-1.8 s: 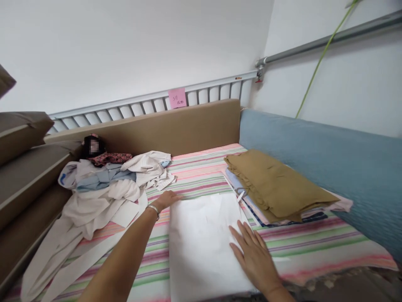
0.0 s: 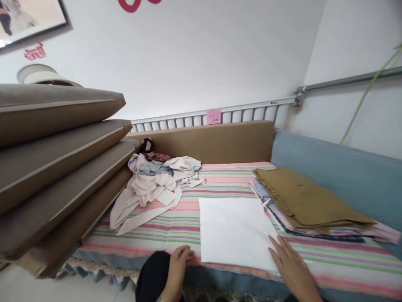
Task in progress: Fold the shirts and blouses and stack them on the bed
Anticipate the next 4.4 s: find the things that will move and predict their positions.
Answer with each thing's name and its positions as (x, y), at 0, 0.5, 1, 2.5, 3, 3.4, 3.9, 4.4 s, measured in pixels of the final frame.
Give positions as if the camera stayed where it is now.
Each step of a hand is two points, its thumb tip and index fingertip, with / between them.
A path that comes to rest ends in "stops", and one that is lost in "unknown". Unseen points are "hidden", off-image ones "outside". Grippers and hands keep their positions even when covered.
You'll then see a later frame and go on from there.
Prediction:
white shirt: (234, 232) (235, 231) (232, 235) (227, 225) (219, 220) (214, 217) (215, 225) (216, 226)
left hand: (188, 245)/(189, 247) (212, 238)/(210, 243) (204, 238)/(202, 241) (206, 246)/(208, 246) unknown
right hand: (271, 252)/(268, 238) (280, 237)/(278, 242) (274, 244)/(272, 241) unknown

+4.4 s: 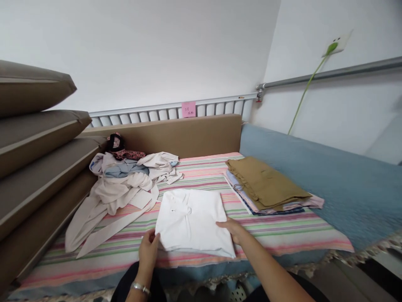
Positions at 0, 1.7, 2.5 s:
left hand: (159, 231)/(156, 228) (148, 234)/(152, 231) (155, 230)/(158, 230)
right hand: (215, 225)/(213, 218) (228, 214)/(227, 211) (188, 223)/(187, 224)

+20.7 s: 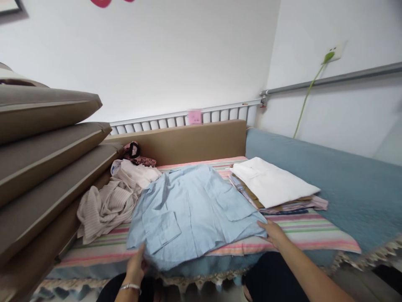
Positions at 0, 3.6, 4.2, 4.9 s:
light blue shirt: (195, 214) (200, 194) (204, 188) (213, 193)
left hand: (145, 243)/(143, 252) (194, 171)/(192, 168) (216, 203)/(217, 197) (249, 210)/(251, 211)

